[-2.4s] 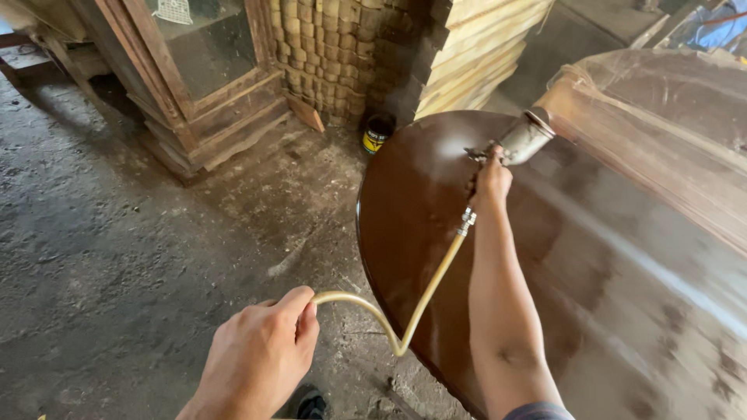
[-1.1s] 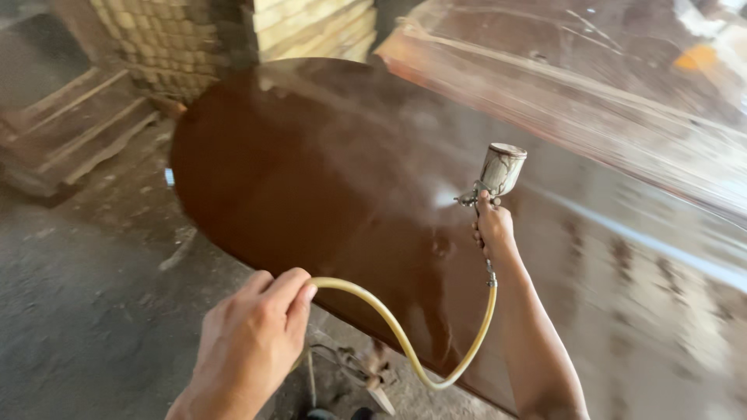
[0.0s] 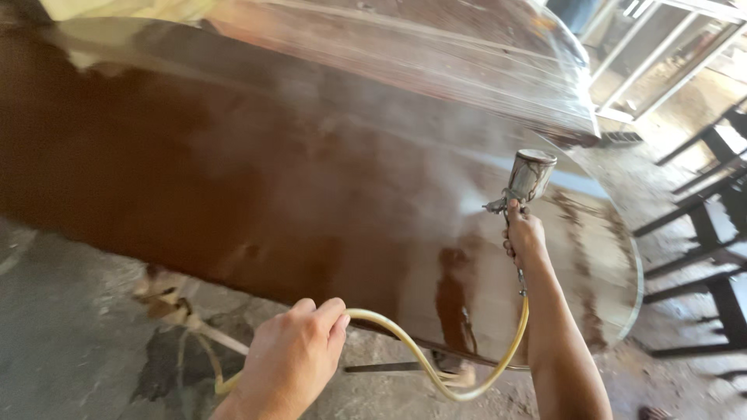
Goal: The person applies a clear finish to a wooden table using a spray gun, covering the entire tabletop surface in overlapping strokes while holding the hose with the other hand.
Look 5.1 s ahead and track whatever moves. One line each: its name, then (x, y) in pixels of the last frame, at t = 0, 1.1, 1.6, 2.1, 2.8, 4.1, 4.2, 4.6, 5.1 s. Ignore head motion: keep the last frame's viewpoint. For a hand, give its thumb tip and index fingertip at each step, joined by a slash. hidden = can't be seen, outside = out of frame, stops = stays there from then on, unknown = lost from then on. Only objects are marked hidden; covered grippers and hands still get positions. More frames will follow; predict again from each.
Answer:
metal spray gun with cup: (522, 190) (665, 236) (558, 212) (463, 174) (362, 143) (60, 71) (85, 76) (202, 115) (330, 146)
yellow air hose: (425, 364) (517, 376) (447, 364) (371, 349) (272, 329) outside (12, 327) (132, 325) (268, 345)
left hand: (345, 319)/(336, 318) (453, 321)/(439, 323) (373, 309)/(364, 308) (266, 319)/(258, 319) (117, 319)/(115, 311) outside outside outside (136, 317)/(128, 320)
right hand: (513, 201)/(508, 220) (635, 240)/(646, 262) (551, 218)/(543, 240) (457, 179)/(452, 204) (356, 147)/(356, 174) (50, 75)/(60, 114) (73, 85)/(82, 123) (193, 125)/(202, 159) (320, 156)/(321, 183)

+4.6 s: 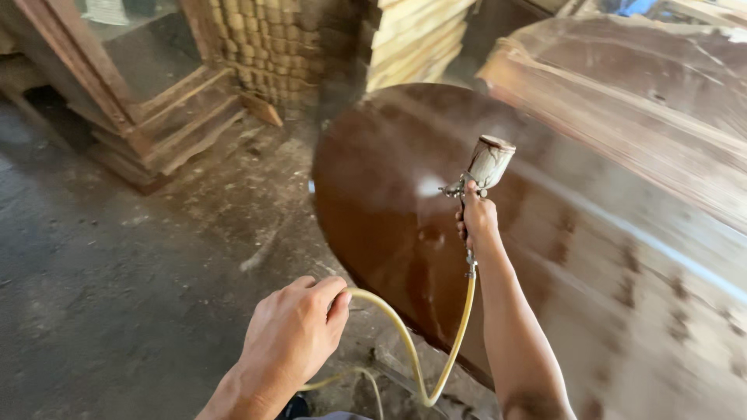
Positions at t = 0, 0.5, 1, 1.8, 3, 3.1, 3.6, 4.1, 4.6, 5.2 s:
metal spray gun with cup: (481, 174) (596, 235) (711, 293) outside outside outside outside (684, 277) (583, 227) (396, 148)
yellow air hose: (411, 348) outside outside outside outside outside outside outside (479, 397) (300, 308)
left hand: (345, 296)/(340, 294) (482, 369)/(469, 367) (548, 409)/(533, 405) outside outside outside outside (502, 403)/(484, 406) (435, 353)/(423, 349) (237, 253)/(237, 248)
right hand: (470, 180)/(463, 209) (582, 241)/(569, 266) (695, 298)/(674, 324) outside outside outside outside (666, 282)/(650, 307) (569, 233)/(557, 258) (383, 155)/(370, 174)

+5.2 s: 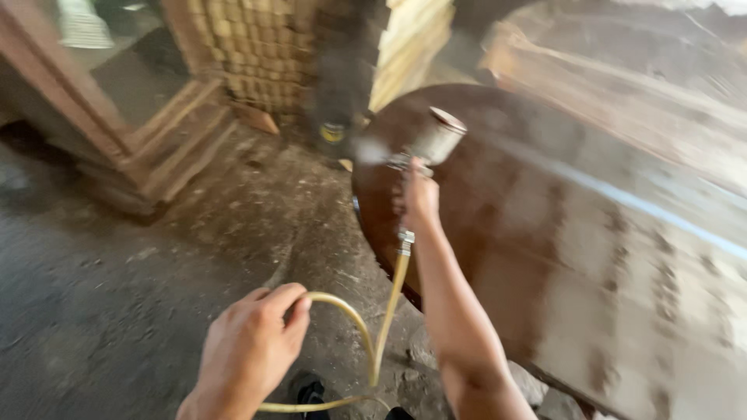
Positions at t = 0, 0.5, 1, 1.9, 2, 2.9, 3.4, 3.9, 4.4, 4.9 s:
metal spray gun with cup: (428, 149) (451, 193) (641, 270) outside outside outside outside outside outside (666, 279)
yellow air hose: (366, 338) (399, 367) outside outside outside outside outside outside outside outside
left hand: (306, 299)/(303, 292) (350, 289)/(344, 287) (526, 353)/(518, 344) outside outside outside outside outside outside (527, 375)/(513, 373)
right hand: (415, 159)/(402, 180) (438, 213)/(432, 232) (620, 286)/(604, 306) outside outside outside outside outside outside (653, 300)/(637, 317)

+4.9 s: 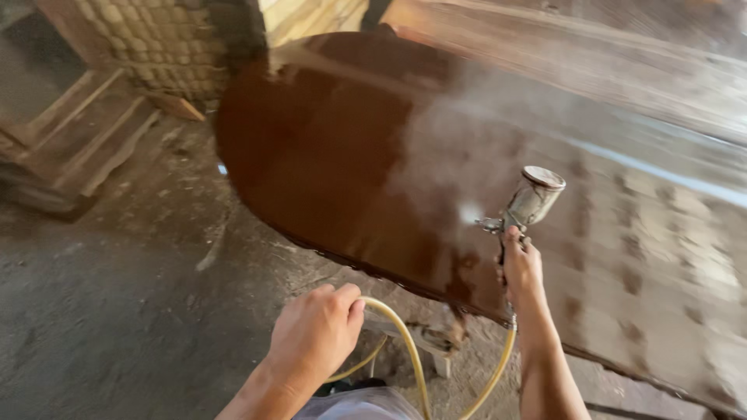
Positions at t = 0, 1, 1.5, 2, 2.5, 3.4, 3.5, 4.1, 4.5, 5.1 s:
metal spray gun with cup: (524, 208) (208, 118) (376, 182) (499, 221) (670, 295) outside outside outside (695, 300) (456, 207)
yellow air hose: (416, 362) (165, 271) (239, 300) (363, 355) outside outside outside outside (461, 391) (283, 299)
left hand: (361, 305)/(352, 306) (113, 196)/(115, 196) (217, 208)/(217, 210) (351, 262)/(347, 263) (500, 343)/(495, 342) (590, 388)/(573, 381) (584, 393)/(567, 385) (522, 366)/(507, 359) (430, 316)/(419, 311) (273, 229)/(270, 229)
right hand: (513, 229)/(504, 247) (194, 141)/(205, 165) (354, 198)/(356, 220) (476, 234)/(473, 260) (643, 314)/(633, 337) outside outside outside (657, 314)/(641, 337) (426, 224)/(418, 246)

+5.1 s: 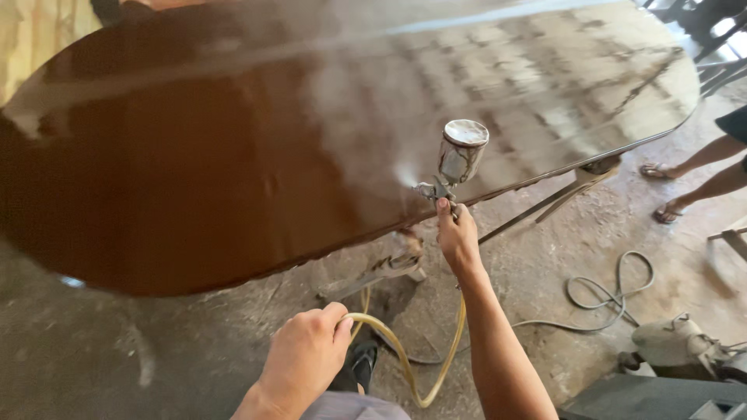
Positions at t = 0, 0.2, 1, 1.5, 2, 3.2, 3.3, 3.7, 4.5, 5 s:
metal spray gun with cup: (454, 168) (406, 187) (175, 265) (335, 244) (509, 191) (212, 267) (274, 253) (505, 193) (663, 132) (720, 123)
yellow air hose: (405, 364) (346, 385) outside outside (431, 379) (319, 419) (336, 414) (460, 376) (616, 303) (654, 302)
left hand: (349, 320)/(341, 322) (288, 338)/(281, 342) (130, 389)/(124, 395) (224, 372)/(215, 380) (377, 328)/(370, 330) (263, 386)/(265, 375) (285, 379)/(287, 372) (409, 331)/(402, 326) (566, 268)/(554, 269) (598, 286)/(586, 284)
right hand: (442, 200)/(443, 221) (394, 218)/(398, 234) (167, 322)/(193, 325) (321, 290)/(337, 300) (492, 225)/(490, 243) (226, 319)/(243, 322) (282, 303)/(294, 305) (499, 228)/(497, 244) (648, 158)/(642, 180) (709, 151)/(694, 172)

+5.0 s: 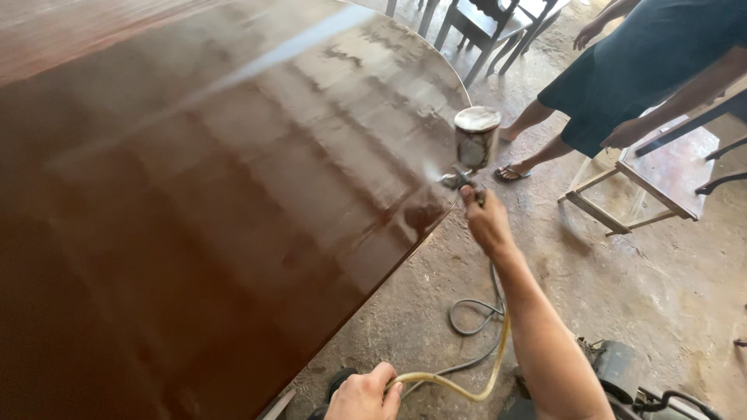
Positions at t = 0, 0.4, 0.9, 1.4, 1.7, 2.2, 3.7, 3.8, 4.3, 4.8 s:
metal spray gun with cup: (470, 155) (519, 133) (483, 158) (407, 186) (323, 251) (112, 404) (232, 313) (270, 289) (386, 210) (465, 176)
yellow air hose: (456, 387) (460, 379) (456, 394) outside outside outside outside outside outside (433, 393)
left hand: (399, 387)/(390, 384) (400, 398)/(392, 392) (390, 397)/(381, 396) outside outside outside outside outside outside (384, 373)/(374, 372)
right hand: (468, 187)/(468, 207) (505, 157)/(506, 176) (480, 189)/(478, 207) (404, 223)/(412, 241) (324, 294)/(335, 310) outside (232, 366)/(254, 370) (268, 334)/(289, 340) (383, 248)/(396, 263) (456, 207)/(463, 225)

